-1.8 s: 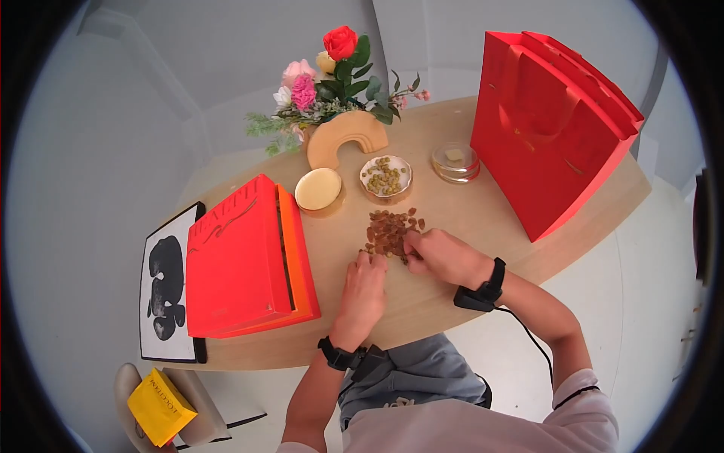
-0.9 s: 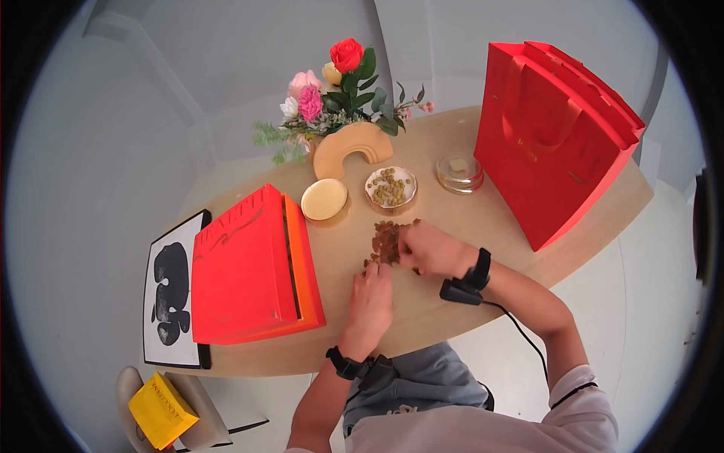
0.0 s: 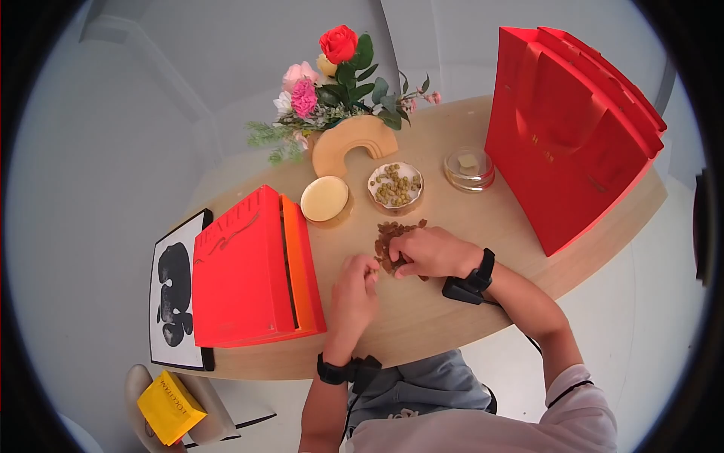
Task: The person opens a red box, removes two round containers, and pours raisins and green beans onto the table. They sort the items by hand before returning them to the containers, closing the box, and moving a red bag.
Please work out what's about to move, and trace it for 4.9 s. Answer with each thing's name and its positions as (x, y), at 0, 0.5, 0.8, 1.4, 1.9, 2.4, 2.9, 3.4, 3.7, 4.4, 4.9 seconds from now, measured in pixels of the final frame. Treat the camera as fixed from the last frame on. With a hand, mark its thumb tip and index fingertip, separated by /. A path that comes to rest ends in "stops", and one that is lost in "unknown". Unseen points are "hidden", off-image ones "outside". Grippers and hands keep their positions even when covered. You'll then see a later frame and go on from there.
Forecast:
left hand: (371, 274)/(372, 266) (382, 177)/(380, 170) (384, 174)/(382, 167) (361, 239)/(361, 230) (366, 268)/(363, 258) (379, 265)/(378, 258) (373, 223)/(375, 221) (380, 221)/(381, 219) (386, 225)/(389, 218) (387, 219)/(388, 215) (397, 173)/(396, 167)
right hand: (399, 274)/(401, 259) (401, 231)/(408, 225) (410, 187)/(413, 182) (425, 197)/(426, 194) (430, 199)/(431, 198) (428, 203)/(427, 205) stops

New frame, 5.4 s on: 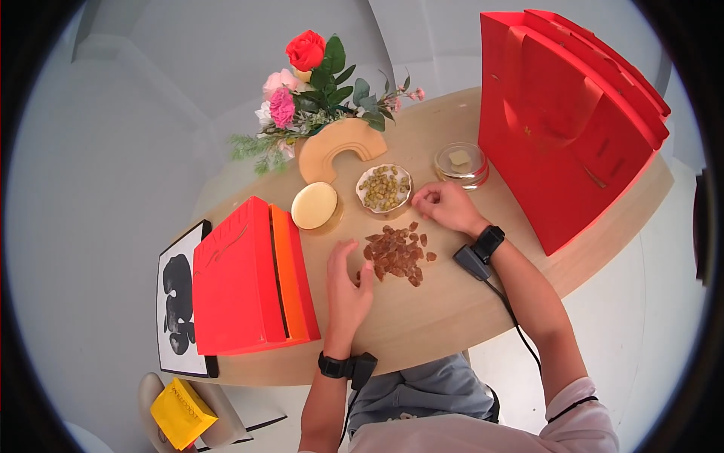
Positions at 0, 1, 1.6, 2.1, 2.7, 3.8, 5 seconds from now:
pile of brown raisins: (396, 253) (405, 249) (399, 250) (401, 249) (401, 247) (414, 239) (407, 257)
left hand: (370, 264)/(355, 245) (428, 275)/(394, 233) (433, 279)/(404, 237) (430, 279)/(403, 244) (426, 285)/(397, 250) (430, 256)/(429, 233) (429, 263)/(424, 240)

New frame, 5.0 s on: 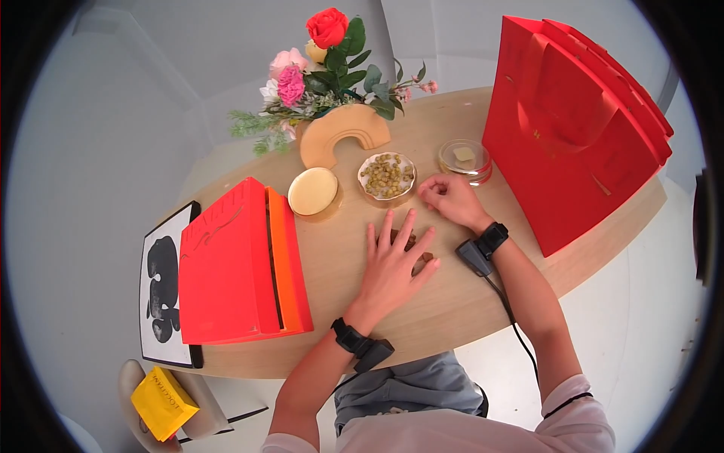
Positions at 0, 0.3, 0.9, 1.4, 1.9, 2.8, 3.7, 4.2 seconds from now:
round container with white liner and green beans: (387, 179) (387, 179) (387, 179) (390, 179) (402, 177) (410, 169) stops
round gold container: (315, 194) (315, 194) (315, 194) (315, 194) (313, 191) (354, 188) stops
pile of brown raisins: (409, 249) (407, 248) (403, 244) (400, 242) (394, 250) (394, 250) (373, 254) (369, 253)
left hand: (432, 256)/(427, 233) (422, 249)/(423, 232) (417, 251)/(418, 232) (416, 246)/(407, 229) (367, 222)/(337, 197) (358, 236)/(333, 206) (321, 225)/(324, 208) (326, 223)/(331, 209)
right hand: (422, 192)/(422, 194) (422, 192)/(422, 193) (422, 192)/(420, 190) (416, 195)/(417, 185) (415, 192)/(430, 190) (406, 206)/(419, 197) (361, 271)/(367, 249) (362, 252)/(369, 244)

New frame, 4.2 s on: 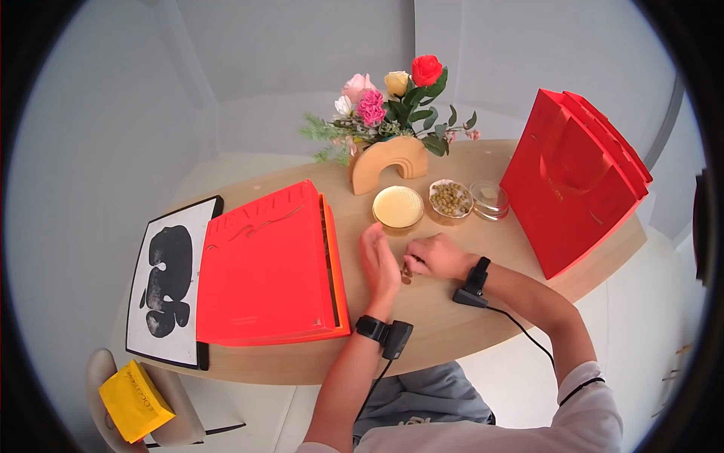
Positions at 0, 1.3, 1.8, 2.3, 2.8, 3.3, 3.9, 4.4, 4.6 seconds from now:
pile of brown raisins: (412, 266) (394, 213) (398, 208) stops
left hand: (378, 234)/(379, 224) (384, 237)/(377, 225) (400, 249)/(381, 229) (441, 272)/(426, 240) (436, 268)/(425, 239) (386, 247)/(388, 234) stops
right hand: (407, 264)/(412, 259) (394, 196)/(397, 195) (432, 203)/(429, 199) (446, 239)/(441, 229) (439, 231)/(432, 226) (412, 265)/(417, 241) (408, 280)/(406, 262) (417, 268)/(421, 253) (416, 276)/(419, 254)

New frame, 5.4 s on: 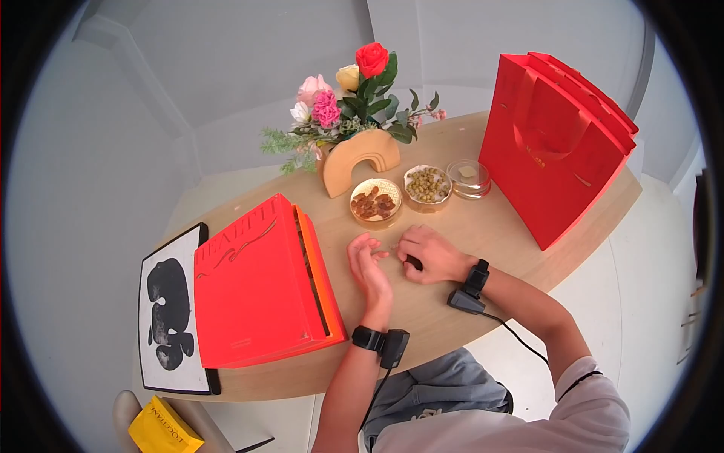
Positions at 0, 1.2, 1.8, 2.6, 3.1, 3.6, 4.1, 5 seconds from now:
right hand: (407, 269)/(406, 257) (398, 257)/(406, 251) (396, 215)/(405, 219) (357, 184)/(366, 184) (389, 183)/(377, 179) (446, 250)/(441, 236) (441, 257)/(437, 252) (426, 258)/(423, 252)

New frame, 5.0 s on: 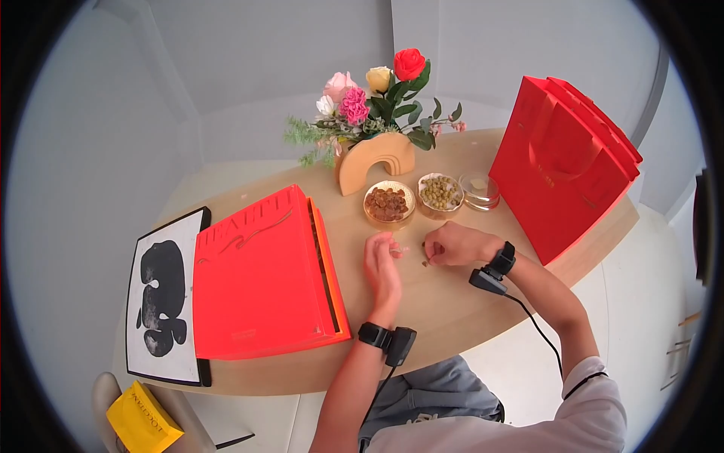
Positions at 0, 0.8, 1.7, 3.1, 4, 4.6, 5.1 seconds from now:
left hand: (381, 240)/(389, 234) (382, 240)/(390, 234) (382, 239)/(391, 234) (383, 239)/(392, 234) (390, 237)/(380, 223) (413, 212)/(395, 193) (406, 212)/(382, 191)
right hand: (436, 263)/(433, 257) (441, 268)/(437, 264) (443, 262)/(439, 261) (408, 209)/(410, 204) (436, 218)/(431, 216) (438, 221)/(430, 220) (447, 213)/(442, 212)

